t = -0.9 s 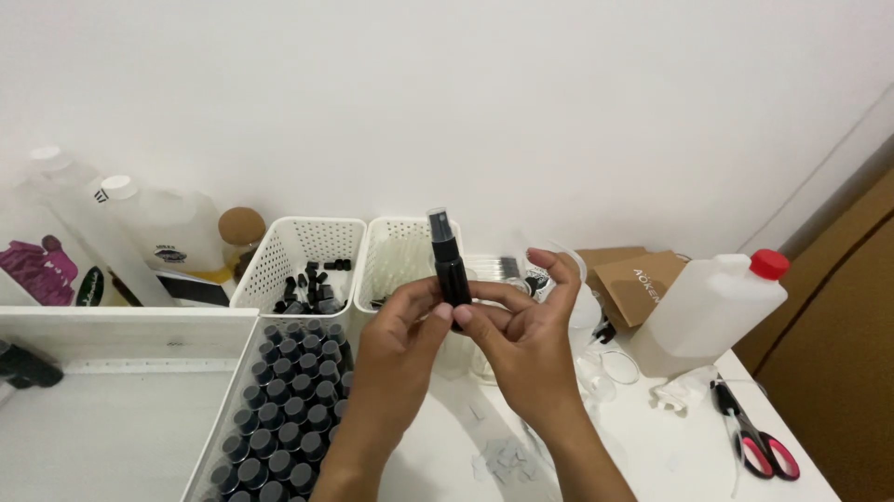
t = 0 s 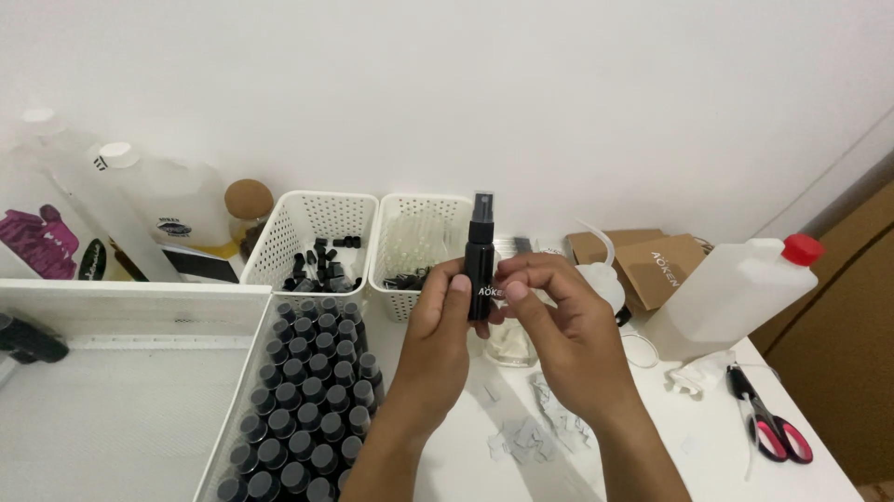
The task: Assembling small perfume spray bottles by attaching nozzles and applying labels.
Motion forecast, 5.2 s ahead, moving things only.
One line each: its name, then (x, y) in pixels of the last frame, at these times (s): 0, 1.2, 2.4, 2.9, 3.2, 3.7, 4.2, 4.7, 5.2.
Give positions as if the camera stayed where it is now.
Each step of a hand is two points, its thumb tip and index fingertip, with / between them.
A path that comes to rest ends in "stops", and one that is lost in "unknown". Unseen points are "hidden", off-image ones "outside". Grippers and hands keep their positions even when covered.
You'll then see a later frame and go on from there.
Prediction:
small black spray bottle: (481, 259) (496, 267) (494, 266) (484, 259) (503, 265) (494, 276) (500, 282) (516, 276) (528, 273)
clear label with white AOKEN lettering: (492, 291) (497, 294) (501, 294) (491, 290) (493, 297) (495, 309) (498, 322) (515, 315) (530, 324)
left hand: (463, 277)/(489, 271) (477, 298)/(504, 271) (489, 291)/(505, 277) (478, 287)/(495, 270) (488, 297)/(501, 271) (468, 294)/(499, 284) (469, 292)/(510, 283) (494, 297)/(536, 287) (497, 297)/(529, 261)
right hand: (514, 287)/(500, 293) (514, 286)/(506, 300) (515, 286)/(505, 300) (557, 269)/(552, 275) (506, 301)/(506, 257) (507, 305)/(479, 259) (536, 290)/(495, 265) (539, 285)/(512, 267) (536, 311)/(518, 254)

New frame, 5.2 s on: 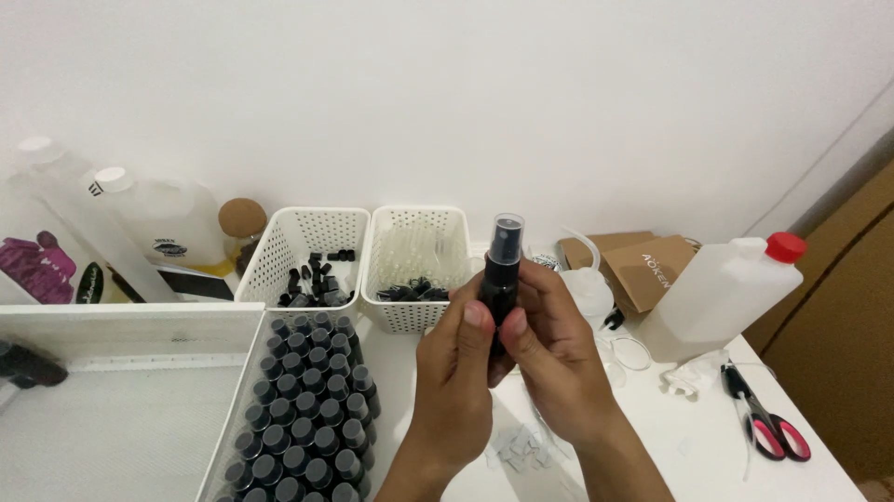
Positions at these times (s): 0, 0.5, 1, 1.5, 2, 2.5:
small black spray bottle: (500, 283) (513, 307) (132, 388) outside outside outside
clear label with white AOKEN lettering: (511, 332) (526, 342) hidden hidden hidden hidden
left hand: (476, 307)/(510, 270) (504, 327)/(532, 277) (166, 363)/(209, 354) outside outside (135, 335)/(106, 307)
right hand: (516, 319)/(498, 264) (570, 274)/(539, 244) (701, 255)/(643, 239) (696, 261)/(642, 242) (688, 253)/(636, 243) (663, 268)/(637, 262)

